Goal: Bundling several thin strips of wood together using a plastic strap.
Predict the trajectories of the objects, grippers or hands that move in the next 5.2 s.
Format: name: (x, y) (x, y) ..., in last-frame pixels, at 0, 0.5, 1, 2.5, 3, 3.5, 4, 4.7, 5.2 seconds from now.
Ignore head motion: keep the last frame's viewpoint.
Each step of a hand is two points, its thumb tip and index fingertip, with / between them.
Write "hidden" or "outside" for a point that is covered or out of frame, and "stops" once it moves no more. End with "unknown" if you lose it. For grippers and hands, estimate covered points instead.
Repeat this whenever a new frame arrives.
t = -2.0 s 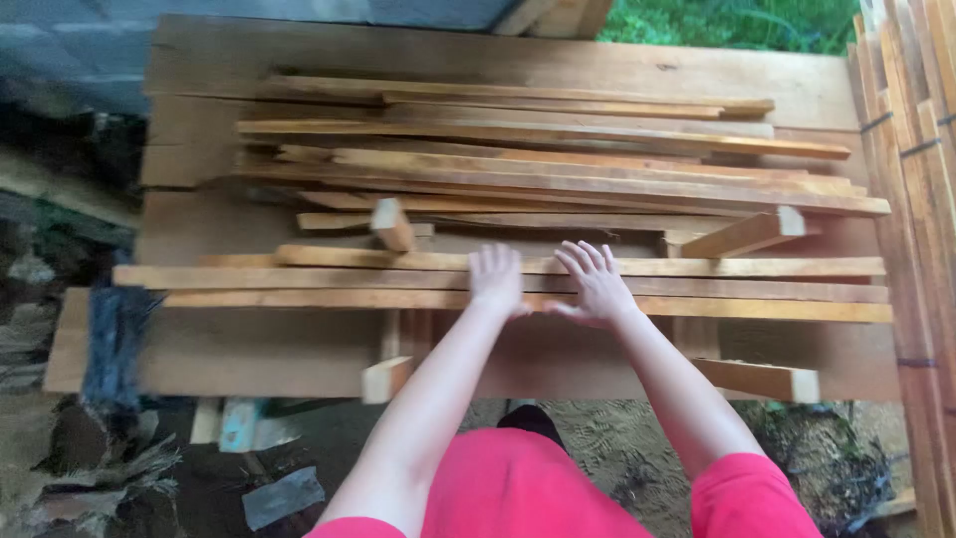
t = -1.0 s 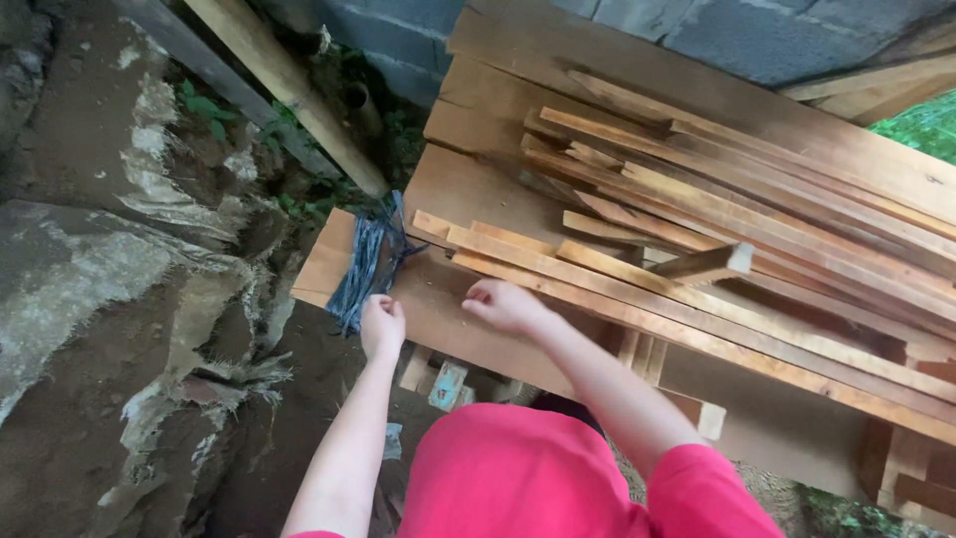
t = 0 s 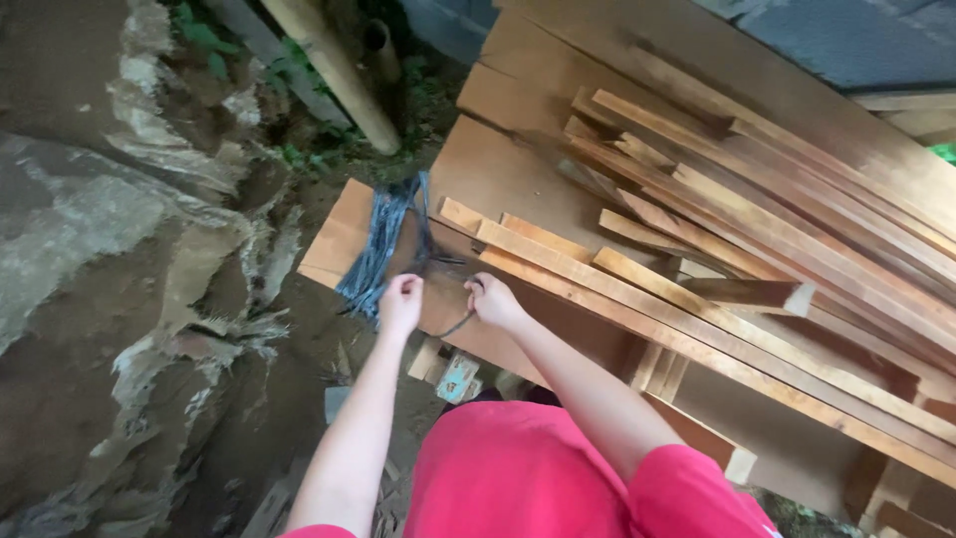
dark plastic strap: (448, 321) (549, 324) (507, 299) (669, 307) (638, 330) (638, 330) (630, 322) (682, 347) (627, 325)
left hand: (422, 283)/(418, 281) (425, 281)/(416, 284) (434, 283)/(422, 270) (575, 333)/(580, 335) (575, 326)/(575, 317) (559, 316)/(572, 300) (564, 320)/(568, 312) (565, 354)/(573, 355) (577, 376)/(584, 381)
right hand: (473, 286)/(464, 290) (593, 283)/(580, 285) (523, 318)/(514, 316) (666, 234)/(644, 244) (619, 256)/(620, 265) (617, 247)/(614, 256) (605, 239)/(608, 244) (677, 376)/(676, 366) (670, 320)/(663, 305)

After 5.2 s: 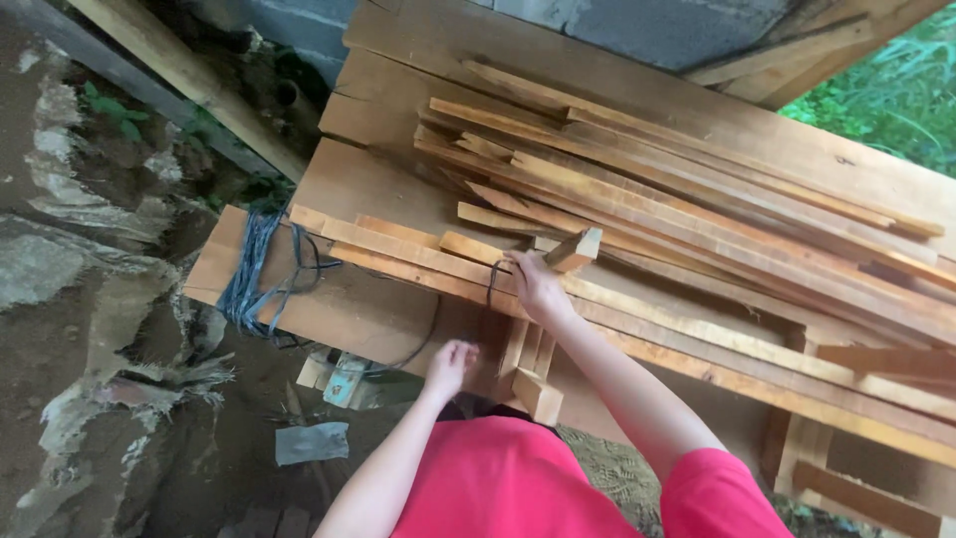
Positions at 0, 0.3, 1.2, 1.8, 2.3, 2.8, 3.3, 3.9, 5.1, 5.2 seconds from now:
dark plastic strap: (490, 284) (506, 282) (489, 243) (512, 200) (502, 267) (499, 269) (497, 266) (498, 269) (503, 255) (504, 256)
left hand: (464, 345)/(473, 350) (475, 341)/(481, 347) (495, 252)/(502, 259) (512, 230)/(508, 235) (500, 257)/(496, 255) (505, 258)/(498, 265) (500, 255)/(496, 256) (500, 254)/(497, 256) (501, 248)/(500, 264) (508, 252)/(508, 270)
right hand: (512, 266)/(503, 253) (515, 221)/(501, 230) (498, 254)/(494, 249) (500, 259)/(499, 261) (505, 241)/(507, 256) (504, 240)/(505, 253) (507, 255)/(505, 250) (497, 269)/(506, 257) (512, 223)/(503, 238) (509, 225)/(500, 240)

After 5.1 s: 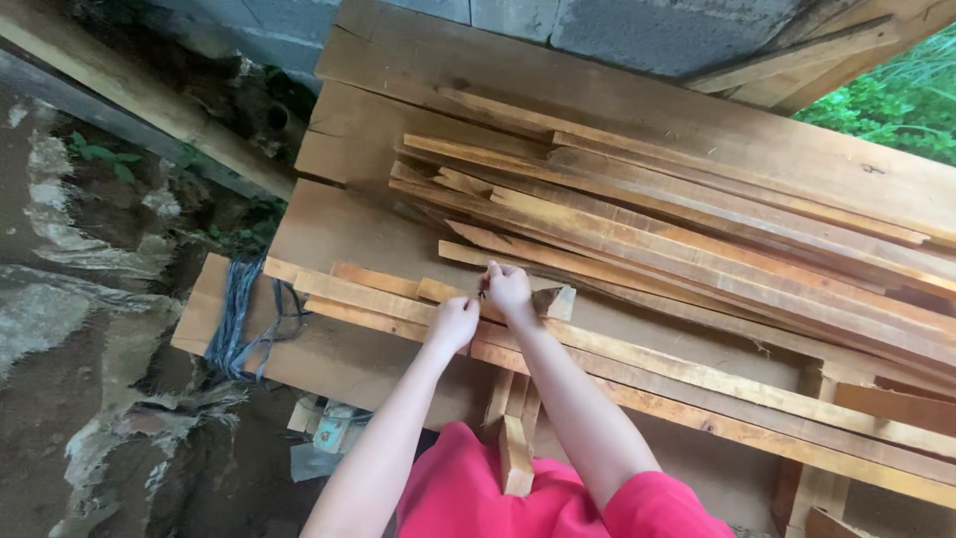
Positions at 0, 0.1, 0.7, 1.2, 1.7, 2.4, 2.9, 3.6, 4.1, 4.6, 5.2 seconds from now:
left hand: (473, 301)/(474, 315) (479, 305)/(483, 321) (481, 274)/(488, 287) (491, 314)/(479, 339) (483, 294)/(474, 307) (483, 313)/(475, 312) (485, 309)/(478, 314) (487, 311)/(478, 326) (453, 277)/(466, 303) (484, 232)/(472, 229) (470, 291)/(469, 288)
right hand: (489, 266)/(480, 282) (489, 265)/(480, 280) (498, 271)/(501, 286) (493, 269)/(502, 283) (500, 263)/(495, 274) (488, 284)/(513, 271) (486, 289)/(487, 297) (489, 280)/(491, 282) (489, 282)/(488, 283) (483, 280)/(479, 289) (482, 271)/(481, 288)

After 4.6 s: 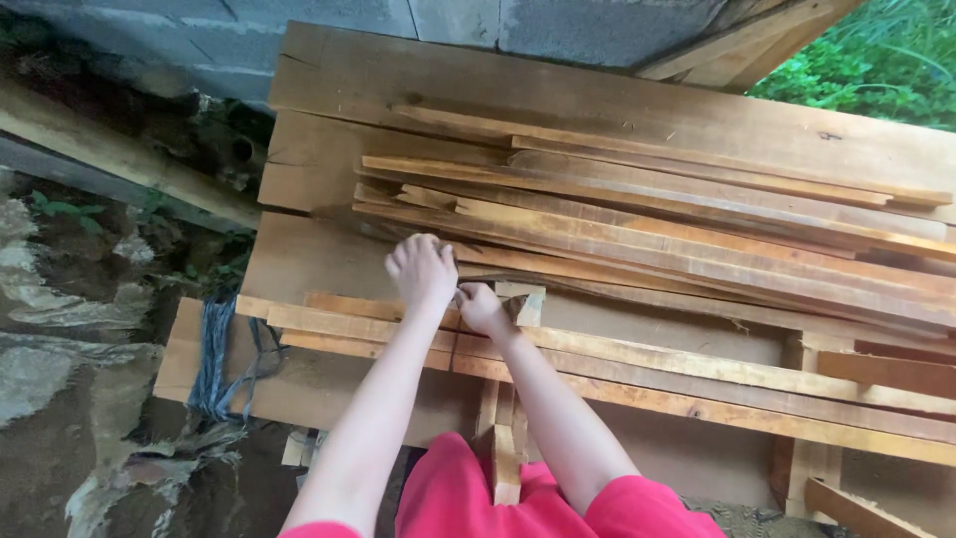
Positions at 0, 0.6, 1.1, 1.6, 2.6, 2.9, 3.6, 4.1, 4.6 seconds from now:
dark plastic strap: (456, 321) (456, 300) (454, 306) (454, 307) (454, 317) (451, 318) (424, 353) stops
left hand: (447, 248)/(437, 246) (442, 307)/(442, 304) (450, 297)/(449, 297) (450, 298)/(449, 297) (451, 279)/(445, 283) (448, 278)/(445, 280) (463, 348)/(438, 312) (391, 395)/(369, 384) (404, 429)/(404, 419)
right hand: (455, 294)/(452, 303) (452, 285)/(453, 302) (458, 300)/(459, 290) (461, 297)/(458, 299) (466, 318)/(469, 321) (467, 333)/(469, 337) (453, 376)/(467, 323) (447, 337)/(468, 313) (384, 411)/(428, 386)

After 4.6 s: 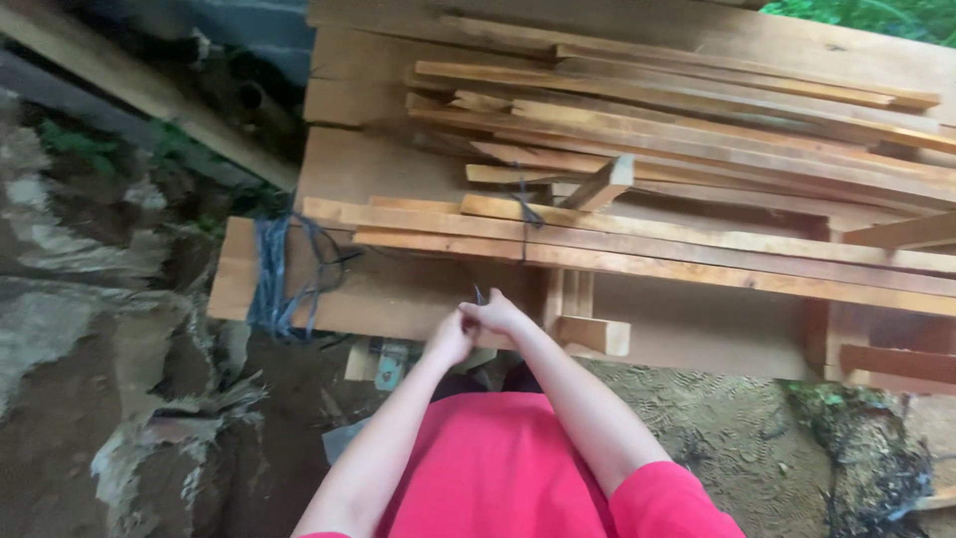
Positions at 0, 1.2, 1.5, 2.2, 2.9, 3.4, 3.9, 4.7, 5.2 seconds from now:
dark plastic strap: (476, 299) (412, 307) (400, 296) (469, 196) (810, 224) (821, 206) (650, 320) hidden hidden
left hand: (476, 331)/(473, 324) (362, 280)/(365, 282) (393, 289)/(394, 285) (425, 158)/(437, 139) (792, 249)/(796, 263) (787, 308)/(765, 288) (693, 230)/(700, 223) (728, 257)/(677, 268) (721, 266)/(686, 275)
right hand: (460, 309)/(491, 294) (448, 332)/(447, 316) (403, 296)/(406, 283) (490, 242)/(493, 252) (850, 159)/(834, 153) (818, 216)/(803, 224) (659, 369)/(649, 378) (673, 322)/(666, 322) (642, 337)/(641, 331)

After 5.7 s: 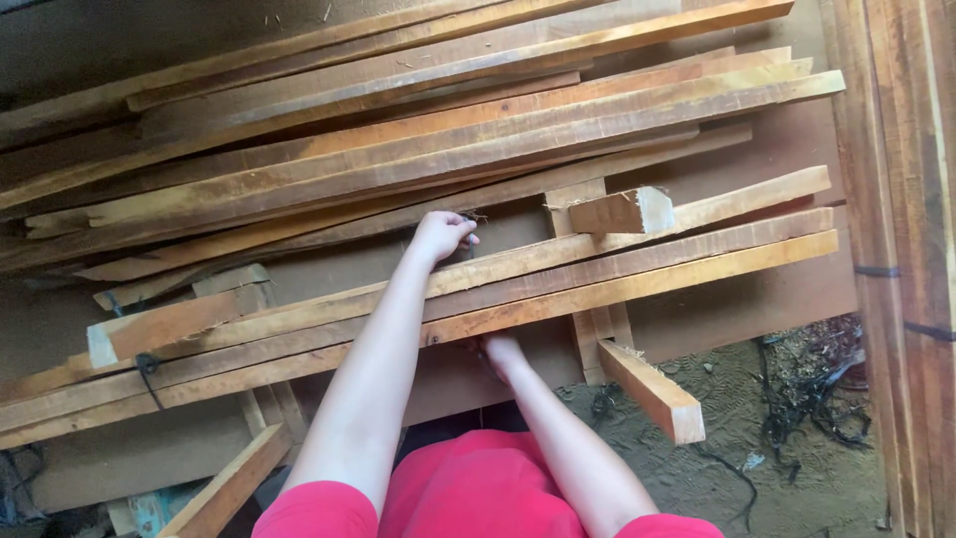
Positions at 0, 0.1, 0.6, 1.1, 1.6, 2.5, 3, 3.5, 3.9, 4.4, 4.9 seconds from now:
dark plastic strap: (471, 247) (473, 244) (492, 234) (467, 253) (443, 275) (464, 292) (478, 270) (467, 258) (454, 265) (482, 261) (454, 235)
left hand: (473, 224)/(472, 229) (479, 219)/(476, 224) (505, 255)/(472, 265) (469, 198)/(471, 225) (436, 187)/(453, 215) (447, 224)/(453, 260) (423, 201)/(456, 218) (467, 233)/(482, 257) (450, 224)/(449, 258) (453, 208)/(476, 227) (434, 216)/(444, 248)
right hand: (477, 357)/(482, 350) (467, 342)/(472, 334) (477, 332)/(471, 326) (473, 366)/(486, 369) (482, 376)/(485, 373) (519, 194)/(546, 172) (478, 321)/(458, 330) (442, 174)/(435, 189) (454, 257)/(462, 248) (486, 294)/(477, 292) (462, 252)/(454, 252)

